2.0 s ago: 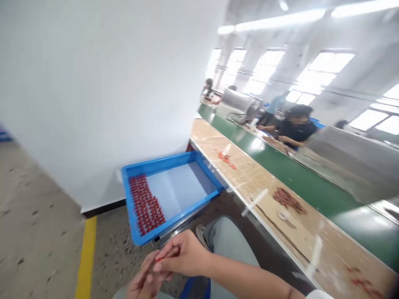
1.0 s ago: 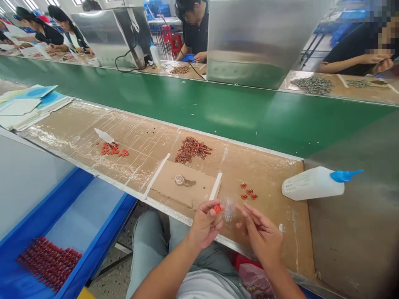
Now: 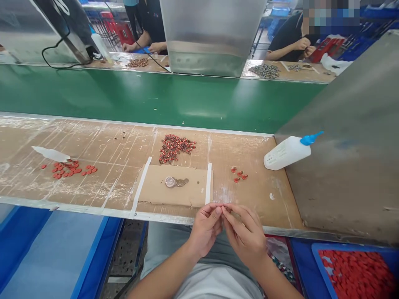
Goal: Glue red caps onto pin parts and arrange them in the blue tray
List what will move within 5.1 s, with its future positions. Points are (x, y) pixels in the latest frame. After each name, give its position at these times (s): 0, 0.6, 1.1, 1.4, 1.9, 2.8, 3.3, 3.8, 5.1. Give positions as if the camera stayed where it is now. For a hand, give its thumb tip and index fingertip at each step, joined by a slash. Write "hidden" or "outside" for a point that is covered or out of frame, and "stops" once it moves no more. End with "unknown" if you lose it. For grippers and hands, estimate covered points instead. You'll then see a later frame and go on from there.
red round cap: (217, 208) (204, 220) (192, 220) (153, 224) (144, 218) (150, 195) (148, 197) (148, 198) (158, 209)
red and black pin part: hidden hidden hidden hidden (188, 154) (168, 174) (167, 177) (167, 177) (168, 205)
left hand: (221, 209)/(224, 209) (202, 222)/(205, 216) (186, 222)/(190, 216) (149, 225)/(155, 219) (140, 219)/(145, 215) (147, 198)/(150, 193) (144, 199)/(152, 195) (143, 199)/(151, 195) (155, 212)/(162, 206)
right hand: (229, 218)/(222, 210) (267, 249)/(264, 243) (229, 204)/(226, 193) (190, 159)/(190, 152) (187, 156)/(185, 153) (170, 177)/(167, 173) (169, 180)/(166, 176) (168, 180)/(166, 177) (169, 213)/(169, 205)

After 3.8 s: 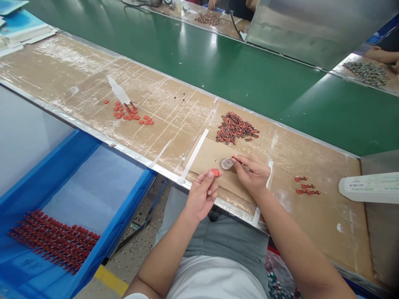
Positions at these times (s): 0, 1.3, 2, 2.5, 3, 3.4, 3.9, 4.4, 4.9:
red round cap: (215, 173) (237, 191) (238, 193) (238, 193) (238, 196) (248, 203) (257, 208) (262, 210) (264, 213)
red and black pin part: (234, 159) (252, 193) (249, 194) (248, 194) (249, 198) (260, 206) (270, 212) (275, 215) (278, 217)
handful of red caps: hidden hidden hidden hidden hidden hidden (236, 217) (240, 221) (241, 224)
left hand: (212, 172)/(217, 171) (235, 193)/(238, 189) (238, 195)/(241, 192) (237, 195)/(239, 191) (241, 202)/(237, 193) (249, 209)/(245, 199) (259, 215)/(253, 205) (261, 218)/(260, 210) (261, 220)/(266, 217)
right hand: (234, 162)/(233, 157) (248, 200)/(257, 193) (246, 202)/(258, 196) (244, 202)/(255, 196) (245, 205)/(255, 198) (254, 210)/(266, 206) (260, 214)/(273, 213) (263, 212)/(276, 214) (267, 215)/(280, 215)

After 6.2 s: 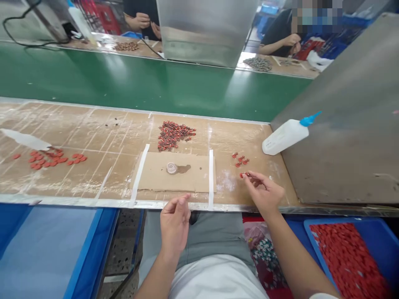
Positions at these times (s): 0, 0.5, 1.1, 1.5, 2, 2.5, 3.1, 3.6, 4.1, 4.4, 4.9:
red round cap: hidden hidden (191, 208) (203, 204) (171, 201) (159, 205) (158, 207) (157, 203) stops
red and black pin part: hidden hidden hidden hidden hidden hidden (187, 137) (191, 152) (173, 159) (172, 160) (171, 161)
left hand: (183, 198)/(187, 196) (183, 193)/(189, 191) (181, 193)/(195, 189) (178, 196)/(188, 190) (170, 202)/(171, 194) (156, 209)/(158, 200) stops
right hand: (245, 177)/(248, 172) (250, 171)/(254, 166) (199, 217)/(197, 209) (204, 205)/(210, 199) (186, 186)/(191, 180) (186, 140)/(189, 141) (186, 140)/(187, 141) (187, 154)/(187, 151) (174, 162)/(173, 158) (173, 163)/(171, 160) (172, 164)/(169, 162)

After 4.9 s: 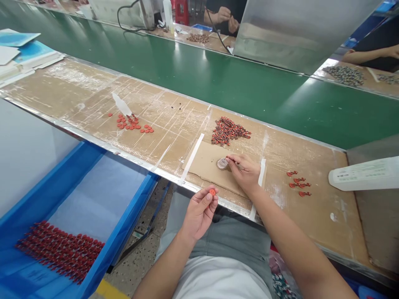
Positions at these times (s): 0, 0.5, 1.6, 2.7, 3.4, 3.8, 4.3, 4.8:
red round cap: (213, 192) (213, 186) (236, 196) (237, 198) (246, 203) (249, 204) (247, 203) (253, 206)
red and black pin part: (229, 158) (234, 156) (248, 194) (247, 200) (258, 205) (261, 205) (259, 204) (265, 207)
left hand: (211, 195)/(211, 188) (212, 189)/(212, 183) (233, 197)/(230, 189) (234, 201)/(230, 193) (244, 208)/(239, 198) (246, 209)/(242, 198) (244, 208)/(237, 193) (248, 211)/(245, 206)
right hand: (229, 161)/(226, 158) (237, 158)/(238, 153) (241, 200)/(251, 193) (239, 203)/(247, 197) (246, 206)/(253, 201) (248, 207)/(260, 201) (247, 207)/(257, 201) (251, 207)/(261, 204)

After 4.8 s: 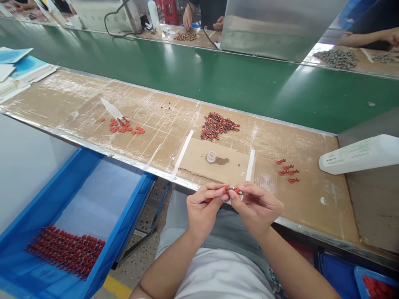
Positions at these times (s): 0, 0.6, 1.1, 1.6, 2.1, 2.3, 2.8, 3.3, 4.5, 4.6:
red round cap: (226, 190) (232, 192) (244, 193) (308, 193) (300, 186) stops
red and black pin part: (236, 190) (243, 192) (253, 190) (315, 195) (307, 186) stops
red round cap: hidden hidden hidden (210, 191) (216, 192) (219, 192) (220, 197) (231, 202) (208, 190) (208, 189)
left hand: (228, 198)/(224, 193) (234, 199)/(230, 194) (228, 194)/(223, 187) (205, 180)/(212, 177) (207, 179)/(221, 175) (209, 178)/(225, 174) (213, 182)/(231, 178) (227, 196)/(236, 194) (206, 190)/(207, 185) (207, 190)/(207, 185)
right hand: (230, 193)/(238, 190) (237, 192)/(245, 192) (252, 192)/(258, 187) (309, 193)/(322, 189) (305, 187)/(317, 182) (300, 195)/(309, 190) (226, 207)/(226, 196) (235, 206)/(238, 191) (238, 138)/(235, 138) (238, 139)/(234, 139)

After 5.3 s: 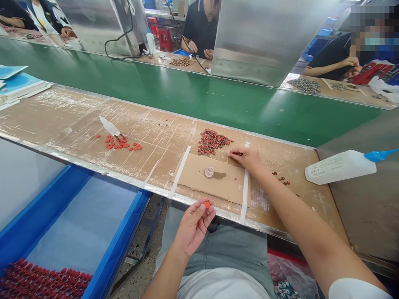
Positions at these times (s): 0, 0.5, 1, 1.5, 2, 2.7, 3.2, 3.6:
red and black pin part: (232, 154) (233, 157) (219, 163) (213, 166) (213, 166) (214, 165) (221, 196) (221, 199)
right hand: (230, 155)/(230, 153) (231, 159)/(231, 156) (217, 166)/(218, 162) (214, 167)/(213, 165) (213, 168)/(211, 166) (216, 166)/(217, 162) (221, 204)/(225, 196) (221, 206)/(225, 200)

